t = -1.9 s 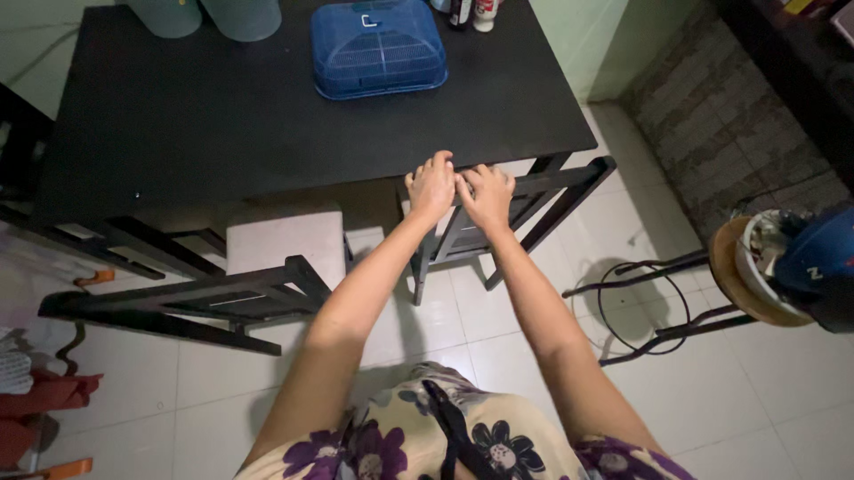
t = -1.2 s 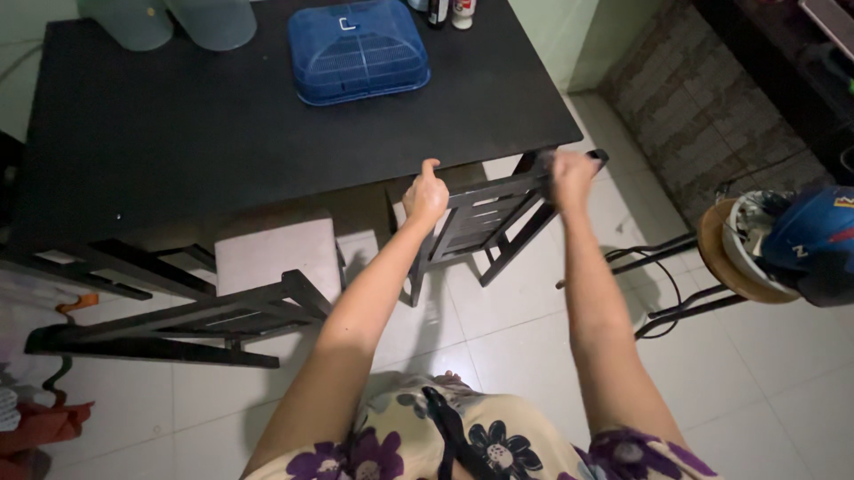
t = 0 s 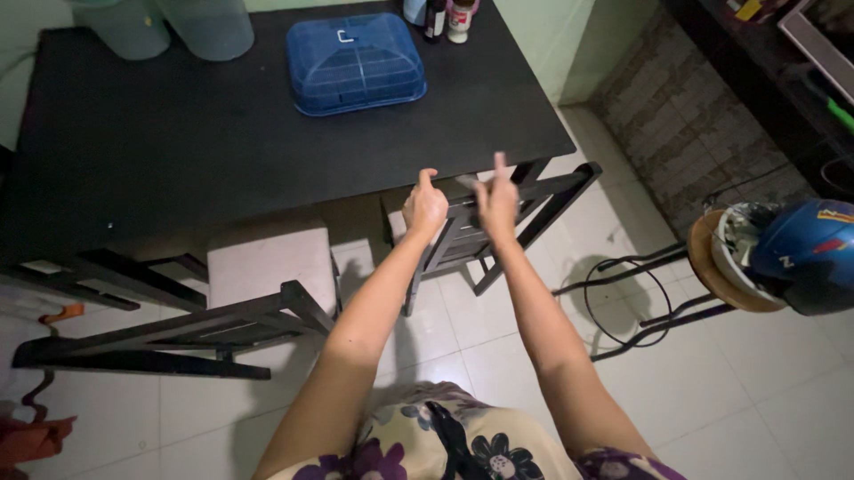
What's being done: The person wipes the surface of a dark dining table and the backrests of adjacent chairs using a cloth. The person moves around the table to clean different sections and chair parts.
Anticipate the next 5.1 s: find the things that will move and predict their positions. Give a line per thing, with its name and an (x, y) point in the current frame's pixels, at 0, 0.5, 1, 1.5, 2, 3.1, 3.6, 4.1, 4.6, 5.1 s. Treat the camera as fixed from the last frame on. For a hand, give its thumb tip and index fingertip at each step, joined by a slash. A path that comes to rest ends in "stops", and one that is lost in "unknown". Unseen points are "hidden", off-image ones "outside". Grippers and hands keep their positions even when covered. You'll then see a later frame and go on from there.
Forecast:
grey cleaning cloth: (476, 188) (466, 189) (501, 187) (512, 181) (520, 175) (523, 185) (535, 177) (550, 172) (559, 167) (549, 177)
right hand: (478, 185)/(503, 153) (478, 185)/(500, 152) (493, 187)/(512, 160) (506, 171)/(524, 148) (513, 170)/(533, 152) (507, 176)/(524, 153) (519, 172)/(536, 154) (538, 164)/(563, 146) (550, 163)/(570, 144) (547, 164)/(563, 148)

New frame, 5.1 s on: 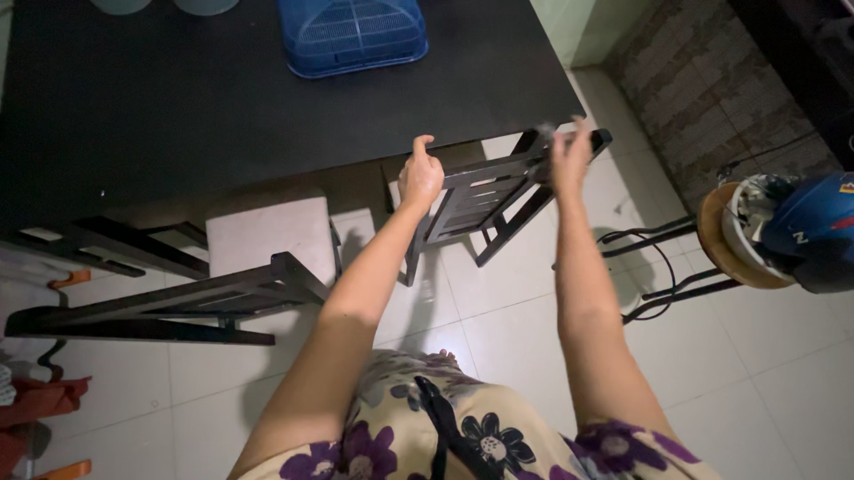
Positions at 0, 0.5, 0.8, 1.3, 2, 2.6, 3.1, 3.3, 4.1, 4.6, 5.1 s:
grey cleaning cloth: (559, 144) (515, 152) (522, 156) (554, 149) (471, 150) (471, 153) (501, 150) (559, 143) (560, 141) (523, 148) (524, 144)
right hand: (557, 130)/(576, 113) (505, 143)/(517, 124) (501, 146)/(515, 130) (540, 131)/(559, 117) (466, 148)/(477, 130) (469, 151)/(477, 132) (499, 144)/(507, 124) (543, 124)/(560, 108) (543, 126)/(559, 111) (515, 140)/(529, 117) (522, 135)/(536, 114)

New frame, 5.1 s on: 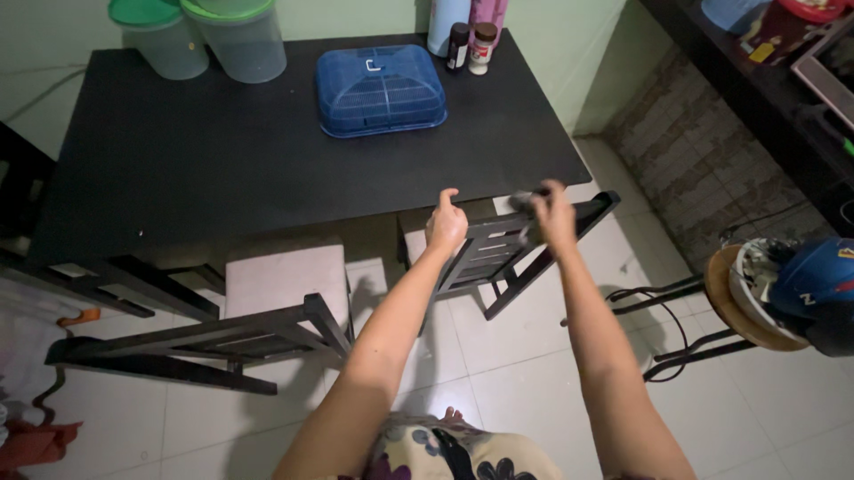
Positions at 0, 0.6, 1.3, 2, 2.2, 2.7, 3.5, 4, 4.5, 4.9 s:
grey cleaning cloth: (536, 208) (553, 213) (577, 199) (523, 212) (539, 204) (591, 181) (581, 128) (547, 99) (535, 79) (492, 142)
left hand: (456, 209)/(453, 191) (455, 210)/(454, 192) (452, 208)/(450, 190) (475, 205)/(481, 176) (474, 204)/(473, 173) (484, 194)/(473, 181) (496, 191)/(479, 186) (489, 196)/(479, 195) (482, 169)/(459, 168) (482, 169)/(461, 168)
right hand: (534, 201)/(546, 182) (542, 201)/(553, 185) (565, 188)/(580, 173) (506, 206)/(513, 185) (540, 209)/(549, 188) (584, 162)/(577, 144) (560, 116)/(563, 105) (538, 110)/(534, 98) (534, 89)/(527, 79) (503, 142)/(491, 133)

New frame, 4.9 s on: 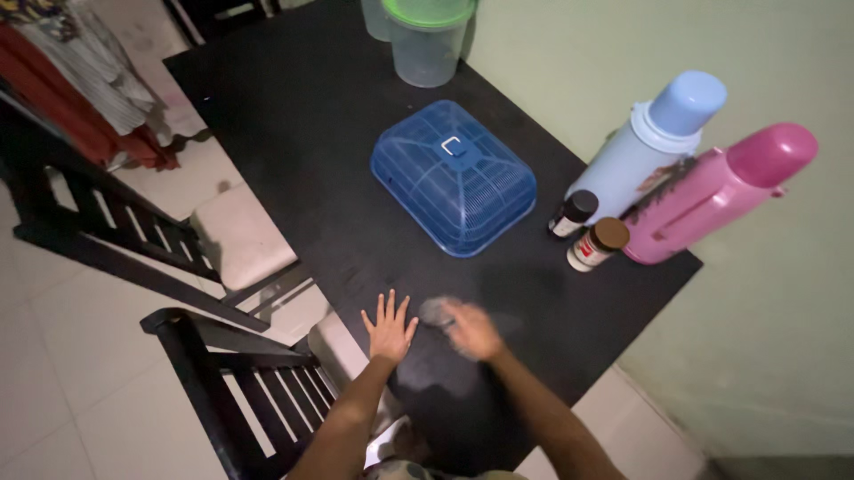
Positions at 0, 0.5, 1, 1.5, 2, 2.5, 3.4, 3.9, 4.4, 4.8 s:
grey cleaning cloth: (439, 313) (437, 337) (446, 381) (449, 355) (467, 338) (450, 341) (457, 310) (453, 293) (446, 306) (418, 269)
left hand: (416, 320)/(405, 297) (384, 336)/(365, 327) (390, 412)/(392, 413) (389, 407)/(394, 409) (385, 394)/(395, 400) (384, 392)/(395, 400) (382, 393)/(395, 400) (381, 395)/(396, 402) (382, 386)/(378, 386) (360, 372)/(373, 376)
right hand: (453, 326)/(448, 306) (453, 364)/(436, 350) (460, 379)/(446, 374) (458, 358)/(444, 351) (478, 333)/(464, 326) (457, 341)/(440, 338) (452, 303)/(451, 313) (451, 302)/(443, 281) (443, 313)/(434, 298) (407, 273)/(402, 258)

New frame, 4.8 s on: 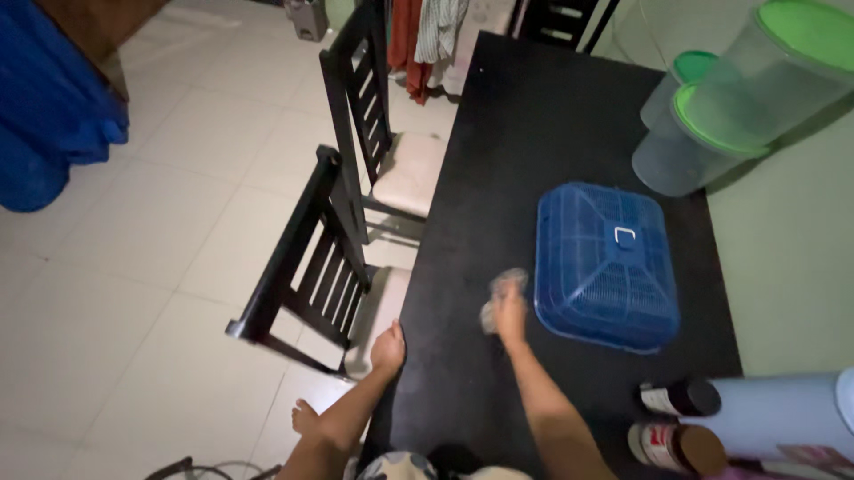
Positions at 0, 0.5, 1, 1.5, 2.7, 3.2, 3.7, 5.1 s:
grey cleaning cloth: (503, 295) (475, 234) (427, 246) (439, 253) (556, 381) (577, 370) (562, 335) (468, 358)
left hand: (396, 318)/(400, 334) (393, 311)/(399, 327) (393, 308)/(400, 325) (392, 307)/(398, 326) (410, 342)/(401, 319) (445, 370)/(439, 338) (453, 367)/(451, 334) (485, 402)/(487, 362)
right hand: (493, 288)/(500, 276) (480, 221)/(470, 231) (424, 247)/(424, 232) (440, 240)/(436, 256) (546, 376)/(565, 356) (563, 366)/(579, 353) (571, 327)/(575, 311) (500, 342)/(500, 329)

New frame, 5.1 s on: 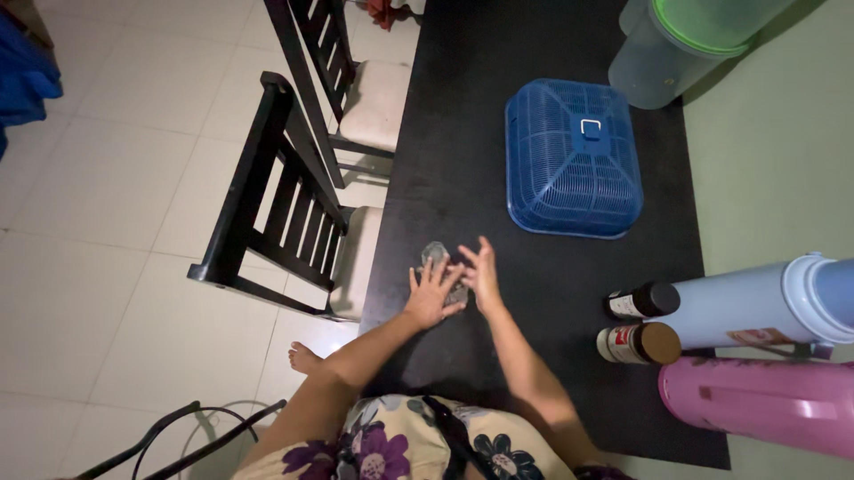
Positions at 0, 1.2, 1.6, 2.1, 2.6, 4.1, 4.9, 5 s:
grey cleaning cloth: (442, 269) (430, 88) (419, 72) (403, 141) (380, 262) (417, 300) (424, 323) (501, 285)
left hand: (460, 308)/(461, 272) (444, 100)/(443, 90) (434, 77)/(422, 61) (410, 147)/(399, 131) (386, 271)/(377, 247) (413, 283)/(394, 259) (366, 274)/(354, 275) (364, 278)/(352, 282)
right hand: (472, 253)/(472, 242) (475, 179)/(478, 169) (480, 178)/(476, 171) (472, 182)/(473, 169) (466, 245)/(467, 228) (437, 303)/(444, 283) (444, 338)/(432, 314) (493, 299)/(492, 283)

